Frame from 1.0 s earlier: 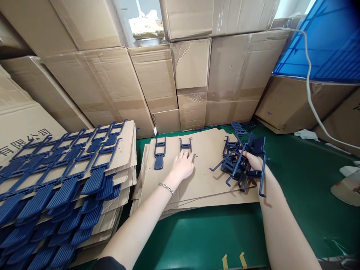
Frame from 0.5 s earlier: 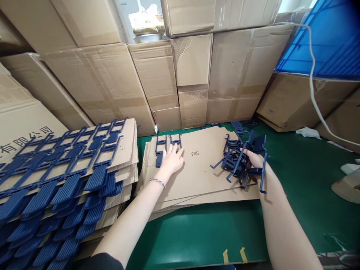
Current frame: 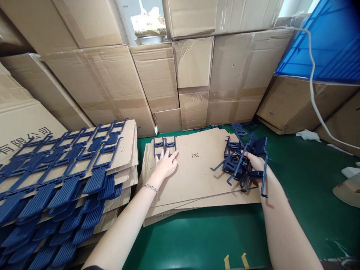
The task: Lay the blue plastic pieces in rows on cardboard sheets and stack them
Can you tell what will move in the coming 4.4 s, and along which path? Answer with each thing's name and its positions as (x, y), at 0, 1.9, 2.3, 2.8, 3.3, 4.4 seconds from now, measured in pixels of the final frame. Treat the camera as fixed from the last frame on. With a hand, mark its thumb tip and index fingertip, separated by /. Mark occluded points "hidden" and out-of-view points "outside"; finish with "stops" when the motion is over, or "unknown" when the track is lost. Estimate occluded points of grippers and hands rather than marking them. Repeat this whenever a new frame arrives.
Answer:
blue plastic piece: hidden (221, 154) (206, 160) (192, 150) (185, 150) (185, 151)
left hand: (174, 159)/(177, 151) (227, 167)/(222, 160) (213, 165)/(213, 160) (201, 160)/(199, 154) (193, 161)/(192, 154) (249, 189)/(237, 171)
right hand: (241, 152)/(241, 154) (235, 154)/(232, 156) (242, 154)/(237, 156) (241, 154)/(237, 154) (241, 154)/(236, 154) (240, 155)/(235, 155)

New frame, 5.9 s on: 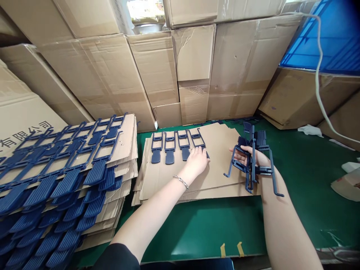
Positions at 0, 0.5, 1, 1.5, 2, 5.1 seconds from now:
bunch of blue plastic pieces: (251, 157) (248, 159) (236, 160) (226, 161) (219, 164) (138, 199)
left hand: (209, 158)/(204, 149) (219, 156)/(218, 151) (222, 161)/(224, 156) (209, 154)/(212, 149) (193, 138)/(200, 141) (135, 204)/(148, 199)
right hand: (240, 149)/(235, 148) (235, 150)/(231, 151) (226, 154)/(228, 152) (224, 167)/(232, 174) (219, 176)/(218, 179) (217, 160)/(217, 159)

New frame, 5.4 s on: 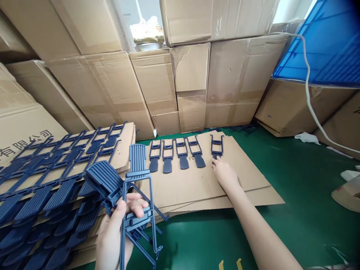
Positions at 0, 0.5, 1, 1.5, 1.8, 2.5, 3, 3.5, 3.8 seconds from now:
bunch of blue plastic pieces: (127, 201) (125, 207) (132, 208) (155, 218) (166, 216) (150, 222) (150, 223) (153, 229) (156, 230)
blue plastic piece: (217, 151) (213, 151) (210, 150) stops
blue plastic piece: hidden hidden hidden (168, 206) (195, 216) (235, 148) (222, 148) stops
left hand: (125, 200)/(135, 197) (123, 208)/(134, 204) (130, 212)/(139, 207) (150, 219)/(162, 232) (170, 223)/(181, 230) (151, 224)/(166, 223) (144, 223)/(164, 231) (147, 228)/(166, 246) (150, 228)/(168, 246)
right hand: (215, 165)/(212, 161) (218, 166)/(213, 162) (217, 166)/(211, 161) (203, 167)/(195, 160) (208, 192)/(203, 192) (235, 158)/(231, 151) (222, 161)/(220, 157) (219, 159)/(219, 158) (219, 159)/(218, 156)

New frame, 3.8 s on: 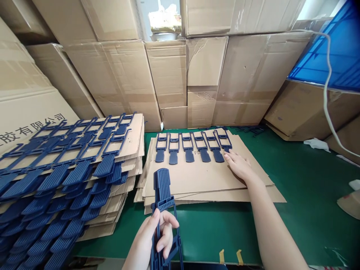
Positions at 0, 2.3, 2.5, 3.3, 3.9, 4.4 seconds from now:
blue plastic piece: hidden (149, 184) (155, 179) (154, 182) (151, 183) (157, 179)
blue plastic piece: hidden hidden hidden (109, 237) (163, 220) (189, 182)
right hand: (225, 155)/(223, 153) (157, 213)/(159, 193) (160, 208)/(163, 189) (153, 211)/(157, 196) (183, 194)/(182, 188) (197, 200)/(207, 201)

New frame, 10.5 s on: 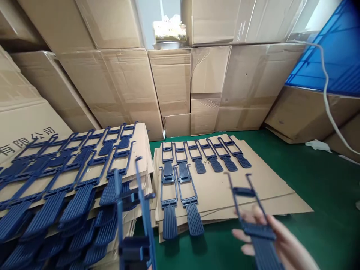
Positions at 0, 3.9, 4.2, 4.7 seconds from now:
blue plastic piece: (256, 225) (210, 200) (215, 203) (215, 203)
blue plastic piece: hidden hidden outside (234, 217)
right hand: (265, 205)/(252, 214) (203, 216)/(210, 193) outside (240, 243)/(236, 243)

